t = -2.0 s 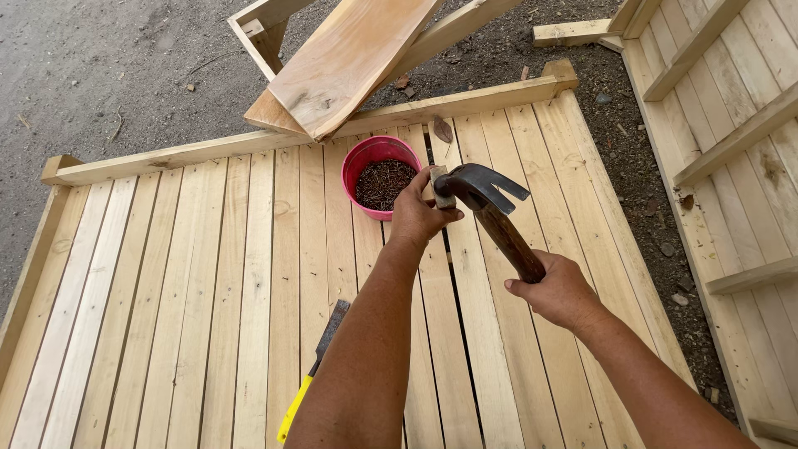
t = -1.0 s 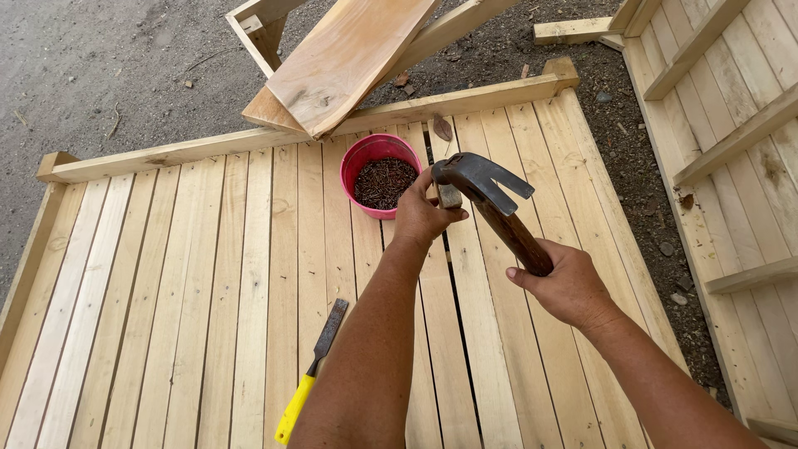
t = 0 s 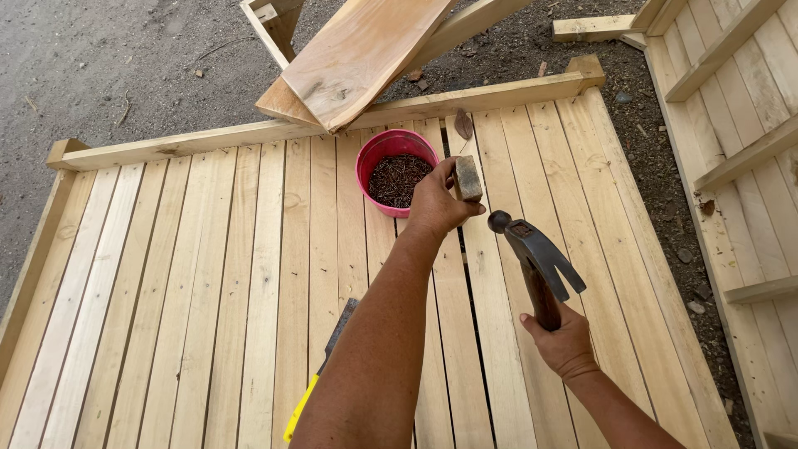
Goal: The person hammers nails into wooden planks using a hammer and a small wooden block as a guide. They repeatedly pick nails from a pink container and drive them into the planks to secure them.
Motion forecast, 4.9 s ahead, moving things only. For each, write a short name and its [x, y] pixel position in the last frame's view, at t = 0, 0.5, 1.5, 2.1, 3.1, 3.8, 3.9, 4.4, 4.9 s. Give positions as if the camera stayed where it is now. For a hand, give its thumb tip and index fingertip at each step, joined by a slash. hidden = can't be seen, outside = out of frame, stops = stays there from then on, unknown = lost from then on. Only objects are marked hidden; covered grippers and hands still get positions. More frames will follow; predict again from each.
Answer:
claw hammer with dark wooden handle: [539, 271] [548, 273] [520, 288] [522, 292] [520, 293] [499, 237] [505, 192] [475, 208] [481, 217]
small wooden wedge block: [466, 182] [467, 179] [477, 220] [491, 155] [419, 184] [425, 182] [426, 182] [423, 194] [432, 199]
left hand: [485, 214]/[459, 161] [487, 210]/[460, 158] [490, 254]/[475, 196] [517, 194]/[487, 139] [435, 226]/[417, 169] [446, 213]/[421, 161] [444, 215]/[420, 164] [442, 220]/[422, 170] [451, 219]/[432, 168]
right hand: [520, 316]/[531, 317] [522, 308]/[532, 317] [536, 343]/[541, 332] [537, 346]/[541, 341] [534, 347]/[541, 342] [505, 296]/[520, 299] [496, 261]/[517, 269] [489, 278]/[505, 272] [494, 284]/[508, 278]

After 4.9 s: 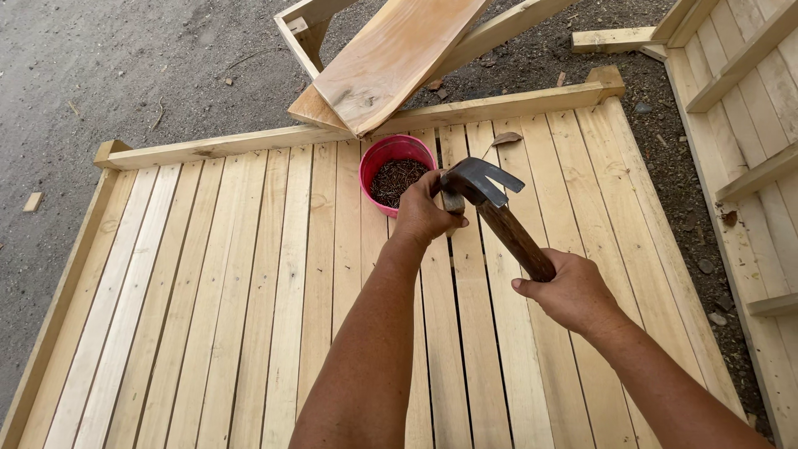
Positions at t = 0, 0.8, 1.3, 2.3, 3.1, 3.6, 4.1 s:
claw hammer with dark wooden handle: [501, 220] [495, 217] [499, 233] [508, 240] [537, 263] [533, 252] [536, 262]
left hand: [471, 222]/[453, 173] [471, 230]/[449, 186] [471, 231]/[453, 180] [473, 238]/[458, 189] [468, 235]/[452, 185] [477, 230]/[457, 183] [482, 230]/[461, 181]
right hand: [513, 285]/[527, 280] [505, 278]/[517, 270] [512, 287]/[523, 280] [527, 297]/[537, 295] [522, 320]/[535, 327] [511, 311]/[524, 319] [518, 319]/[529, 323]

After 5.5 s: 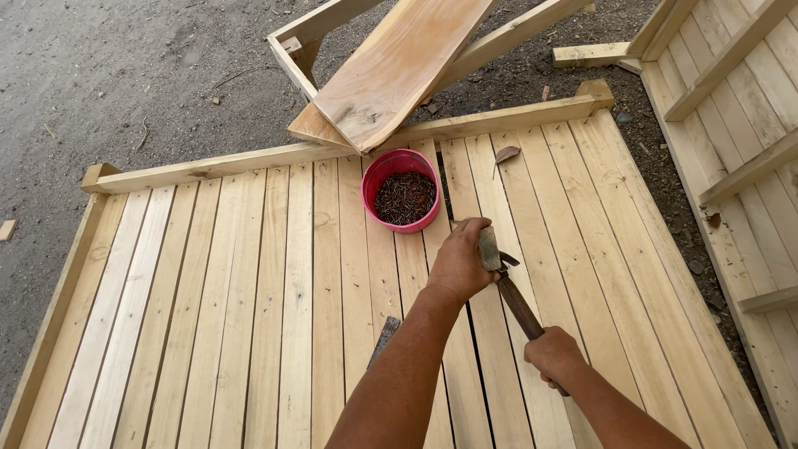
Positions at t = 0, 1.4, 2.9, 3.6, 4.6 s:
claw hammer with dark wooden handle: [519, 307] [502, 298] [500, 288] [474, 245] [483, 231]
small wooden wedge block: [489, 249] [407, 205] [410, 222] [424, 227] [424, 223]
left hand: [502, 280]/[491, 224] [425, 234]/[397, 189] [429, 236]/[409, 200] [448, 242]/[419, 191] [449, 248]/[418, 198]
right hand: [529, 354]/[533, 353] [500, 340]/[510, 340] [499, 329]/[511, 329] [485, 298]/[502, 296] [487, 295]/[508, 300]

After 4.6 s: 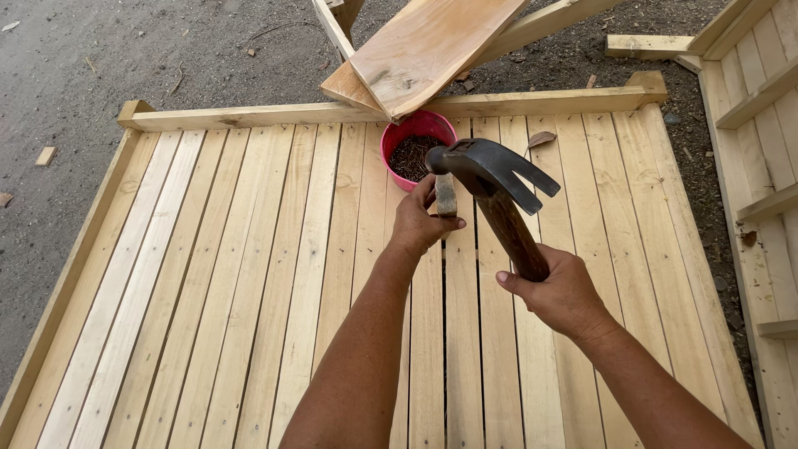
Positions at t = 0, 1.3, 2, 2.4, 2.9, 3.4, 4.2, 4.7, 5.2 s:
claw hammer with dark wooden handle: [504, 213] [503, 235] [500, 242] [520, 243] [513, 262] [528, 267] [515, 257] [503, 286] [499, 288]
small wooden wedge block: [445, 198] [452, 213] [451, 215] [453, 207] [455, 207] [457, 204] [455, 207] [467, 219] [460, 221]
left hand: [467, 227]/[442, 172] [468, 235]/[453, 184] [468, 235]/[452, 182] [469, 238]/[450, 182] [470, 240]/[452, 183] [469, 239]/[456, 184] [470, 240]/[455, 186] [473, 256]/[465, 198] [473, 257]/[464, 199]
right hand: [498, 277]/[518, 285] [512, 290]/[525, 279] [503, 297]/[524, 304] [510, 298]/[531, 305] [504, 317]/[515, 319] [506, 313]/[514, 317] [508, 308]/[519, 311] [503, 326]/[512, 326] [512, 333]/[516, 328]

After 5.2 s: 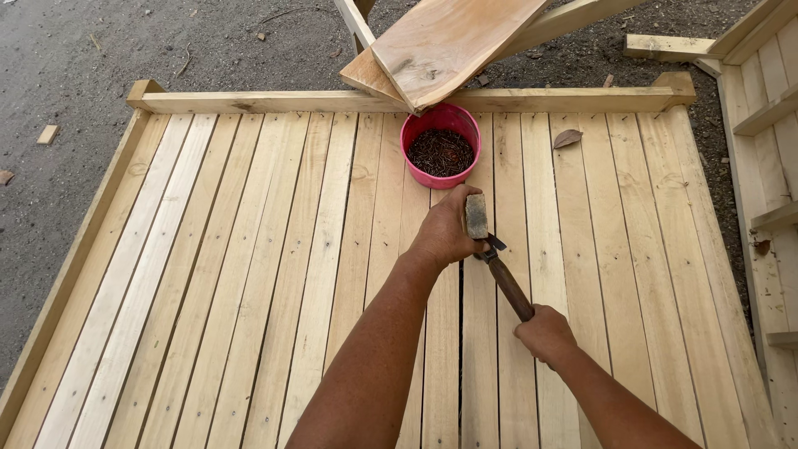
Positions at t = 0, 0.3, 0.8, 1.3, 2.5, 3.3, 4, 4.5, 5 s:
claw hammer with dark wooden handle: [509, 287] [507, 293] [514, 291] [516, 293] [510, 289] [503, 285] [494, 247] [479, 216] [486, 207]
small wooden wedge block: [476, 218] [488, 231] [494, 235] [489, 245] [491, 246] [429, 242] [422, 236] [424, 238] [442, 196]
left hand: [489, 255]/[482, 196] [497, 268]/[490, 209] [503, 269]/[497, 209] [501, 283]/[496, 223] [493, 217]/[497, 233] [432, 218]/[433, 236] [423, 211]/[423, 229] [421, 211]/[432, 221] [456, 230]/[436, 172]
right hand: [520, 333]/[524, 327] [508, 339]/[516, 332] [515, 332]/[523, 332] [514, 332]/[524, 329] [496, 322]/[506, 327] [496, 328]/[507, 334] [488, 290]/[499, 291] [477, 263]/[486, 264] [486, 261]/[495, 257]

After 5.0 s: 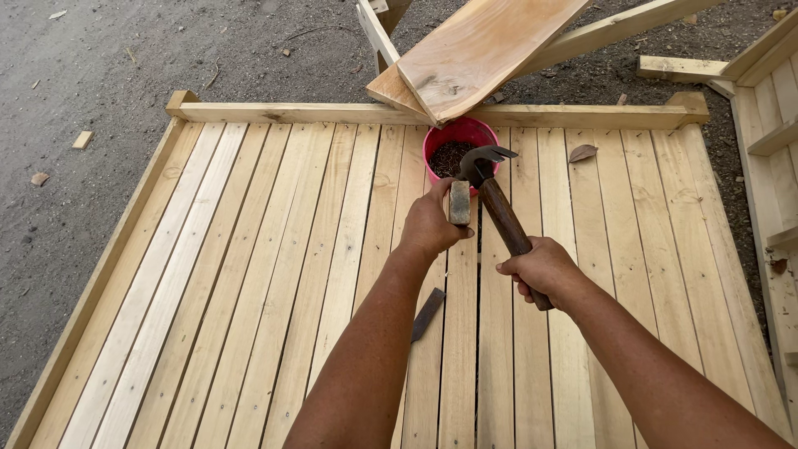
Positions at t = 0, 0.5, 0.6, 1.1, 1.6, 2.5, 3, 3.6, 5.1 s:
claw hammer with dark wooden handle: [503, 216] [515, 190] [510, 207] [501, 221] [506, 224] [513, 241] [508, 250] [507, 254] [531, 278]
small wooden wedge block: [460, 205] [444, 194] [446, 193] [448, 205] [455, 205] [455, 213] [453, 216] [455, 212] [471, 206]
left hand: [473, 238]/[455, 181] [460, 226]/[442, 171] [462, 225]/[445, 168] [462, 231]/[448, 176] [468, 231]/[455, 177] [467, 239]/[453, 186] [465, 240]/[451, 185] [465, 241]/[452, 189] [477, 237]/[466, 187]
right hand: [501, 269]/[510, 265] [504, 262]/[520, 264] [506, 274]/[520, 276] [514, 280]/[523, 264] [514, 284]/[524, 272] [523, 292]/[533, 282] [520, 300]/[527, 290] [513, 300]/[522, 290] [523, 325]/[536, 333]

